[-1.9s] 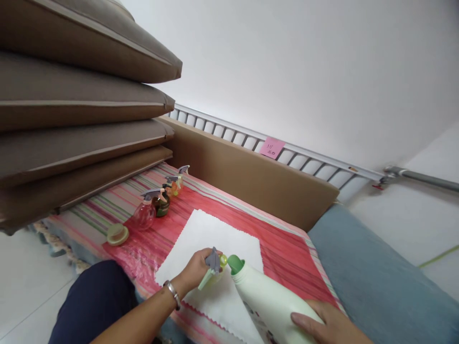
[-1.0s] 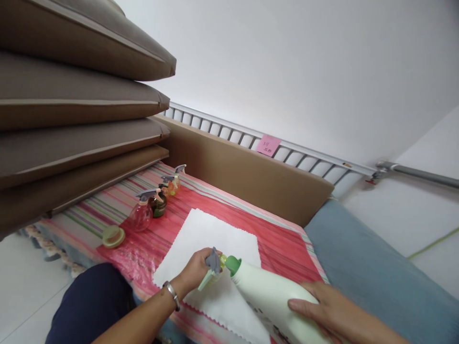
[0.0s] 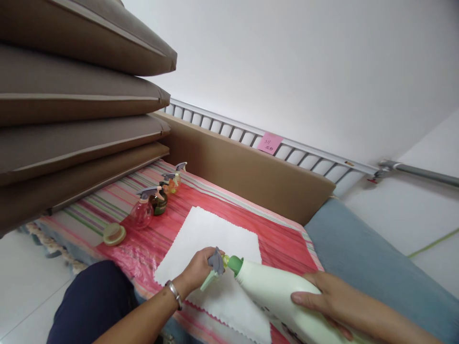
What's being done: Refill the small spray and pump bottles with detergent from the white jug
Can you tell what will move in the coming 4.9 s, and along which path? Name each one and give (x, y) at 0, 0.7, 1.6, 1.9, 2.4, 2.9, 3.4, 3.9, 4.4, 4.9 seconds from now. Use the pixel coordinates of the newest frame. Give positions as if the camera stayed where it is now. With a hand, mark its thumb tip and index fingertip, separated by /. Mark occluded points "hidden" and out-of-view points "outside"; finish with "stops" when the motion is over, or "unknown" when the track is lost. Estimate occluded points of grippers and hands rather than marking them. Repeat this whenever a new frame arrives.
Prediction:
white detergent jug with green spout: (287, 301) (289, 302) (330, 298) (341, 297) (314, 301) (278, 312) (277, 307) (282, 302) (286, 302) (289, 302)
left hand: (225, 270)/(226, 257) (224, 270)/(226, 257) (221, 261)/(218, 250) (220, 259)/(216, 249) (223, 263)/(219, 252) (223, 265)/(222, 253) (224, 267)/(223, 255) stops

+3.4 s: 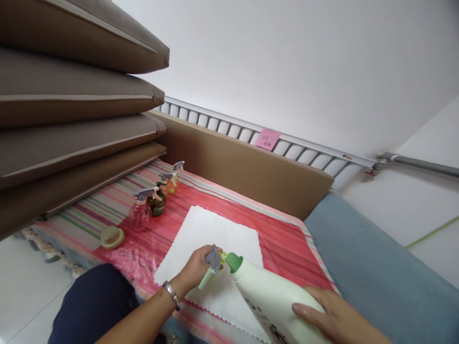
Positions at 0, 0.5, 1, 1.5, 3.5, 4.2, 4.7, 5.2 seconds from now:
white detergent jug with green spout: (278, 305) (283, 299) (287, 299) (290, 299) (296, 300) stops
right hand: (290, 300)/(293, 312) (291, 294)/(298, 308) (291, 290)/(300, 300) (292, 290)/(302, 300) (292, 286)/(304, 294) stops

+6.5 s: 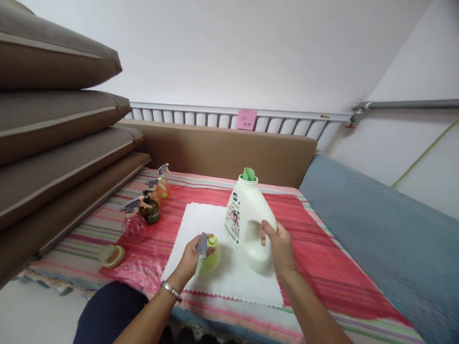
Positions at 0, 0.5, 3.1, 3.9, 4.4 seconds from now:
white detergent jug with green spout: (250, 222) (240, 219) stops
left hand: (216, 248)/(213, 237) (216, 247)/(212, 236) (226, 239)/(223, 231) (211, 240)/(208, 224) (213, 241)/(211, 219)
right hand: (263, 219)/(266, 230) (245, 221)/(245, 230) (204, 258)/(209, 240) unknown

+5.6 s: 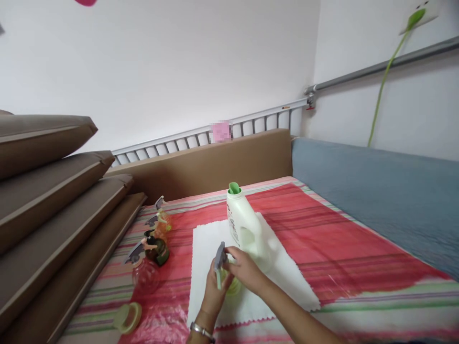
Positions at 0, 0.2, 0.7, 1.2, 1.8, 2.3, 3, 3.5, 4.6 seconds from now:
right hand: (224, 264)/(219, 254) (223, 266)/(220, 251) (223, 267)/(220, 252) (224, 265)/(220, 251) (224, 265)/(220, 252) (224, 267)/(224, 254) (238, 256)/(237, 243) (228, 268)/(221, 239) (226, 268)/(226, 244)

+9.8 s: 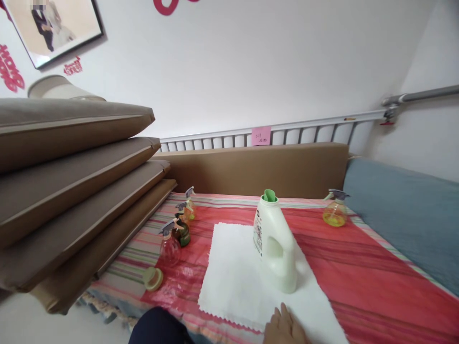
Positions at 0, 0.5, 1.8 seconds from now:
left hand: (304, 333)/(309, 309) outside/(303, 319) (197, 269)/(192, 255)

